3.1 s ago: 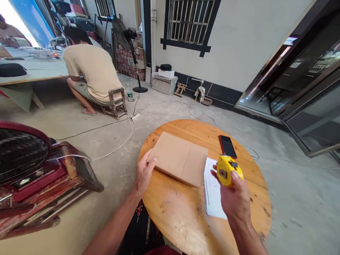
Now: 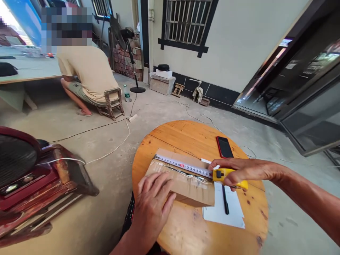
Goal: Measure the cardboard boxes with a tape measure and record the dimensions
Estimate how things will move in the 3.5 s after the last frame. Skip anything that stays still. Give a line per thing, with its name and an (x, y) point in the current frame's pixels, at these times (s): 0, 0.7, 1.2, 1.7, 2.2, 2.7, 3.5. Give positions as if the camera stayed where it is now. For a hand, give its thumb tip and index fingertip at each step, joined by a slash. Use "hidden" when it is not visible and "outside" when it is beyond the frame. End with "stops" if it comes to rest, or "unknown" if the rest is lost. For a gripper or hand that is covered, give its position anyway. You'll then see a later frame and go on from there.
brown cardboard box: (182, 181) (184, 178) (180, 171) (179, 172) (179, 173) (180, 170) (179, 148)
yellow tape measure: (228, 177) (243, 185) (225, 217) outside outside outside (207, 167)
left hand: (172, 189)/(175, 182) (173, 189)/(175, 182) (169, 181)/(174, 177) (164, 180)/(170, 177) (164, 180)/(170, 178) (165, 172)/(170, 170) (163, 150)/(159, 139)
right hand: (228, 185)/(211, 175) (244, 192)/(223, 181) unknown

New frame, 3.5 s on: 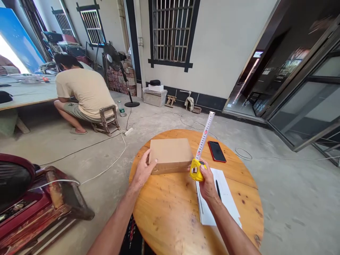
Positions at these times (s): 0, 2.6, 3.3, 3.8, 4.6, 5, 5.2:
brown cardboard box: (171, 155) (165, 175) (165, 175) (163, 171) (159, 166) stops
yellow tape measure: (198, 170) outside (163, 168) (164, 161) stops
black pen: (218, 190) (218, 190) (218, 190) (218, 190) (222, 207) (245, 200) (240, 204)
left hand: (156, 158)/(152, 149) (135, 198)/(134, 190) (142, 198)/(136, 185) (146, 186)/(143, 178) (197, 223)/(205, 217) (200, 222)/(205, 214) (201, 220)/(205, 211)
right hand: (201, 165)/(199, 159) outside/(188, 225) (165, 181)/(158, 161) (186, 189)/(186, 177) (227, 203)/(223, 205) (245, 207)/(242, 211) (240, 210)/(239, 216)

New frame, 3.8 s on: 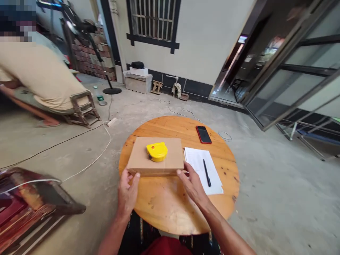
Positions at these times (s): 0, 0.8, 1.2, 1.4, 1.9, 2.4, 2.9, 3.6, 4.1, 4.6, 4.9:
brown cardboard box: (156, 157) (150, 152) stops
black pen: (207, 173) (211, 181) (229, 173) (225, 177) (226, 175) (222, 177) (207, 172) stops
left hand: (140, 172)/(135, 166) (189, 197)/(196, 191) (192, 196)/(196, 189) (192, 195)/(196, 187) (193, 195)/(197, 188) (195, 194)/(197, 188) (193, 192)/(195, 185) stops
right hand: (179, 170)/(179, 160) (214, 178)/(211, 180) (228, 179)/(226, 183) (224, 182)/(223, 186) (225, 179)/(226, 187) (212, 174)/(210, 175) (196, 171)/(193, 173) stops

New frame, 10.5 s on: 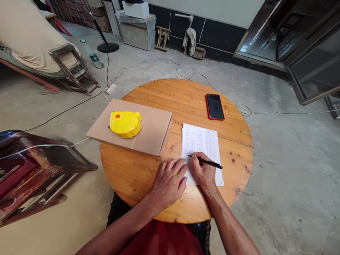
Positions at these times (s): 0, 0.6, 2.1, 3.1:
brown cardboard box: (131, 128) (131, 128) (131, 128) (138, 135)
left hand: (184, 177)/(189, 166) (184, 177)/(189, 166) (182, 179)/(187, 172) (96, 126)/(96, 117)
right hand: (193, 156)/(191, 157) (198, 154)/(195, 156) (223, 183)/(219, 175) (118, 138)/(119, 109)

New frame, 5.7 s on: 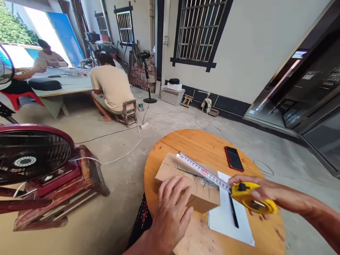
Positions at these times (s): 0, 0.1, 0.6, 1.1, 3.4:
brown cardboard box: (188, 184) (188, 185) (189, 183) (188, 182) (191, 175)
yellow tape measure: (252, 198) (237, 184) (230, 177) (227, 173) hidden
left hand: (188, 204)/(193, 192) (189, 200)/(191, 190) (187, 192)/(190, 190) (185, 195)/(189, 186) (182, 182)/(185, 180)
right hand: (252, 197)/(229, 188) (233, 180)/(216, 177) (222, 173)/(211, 174) (223, 173)/(211, 173) unknown

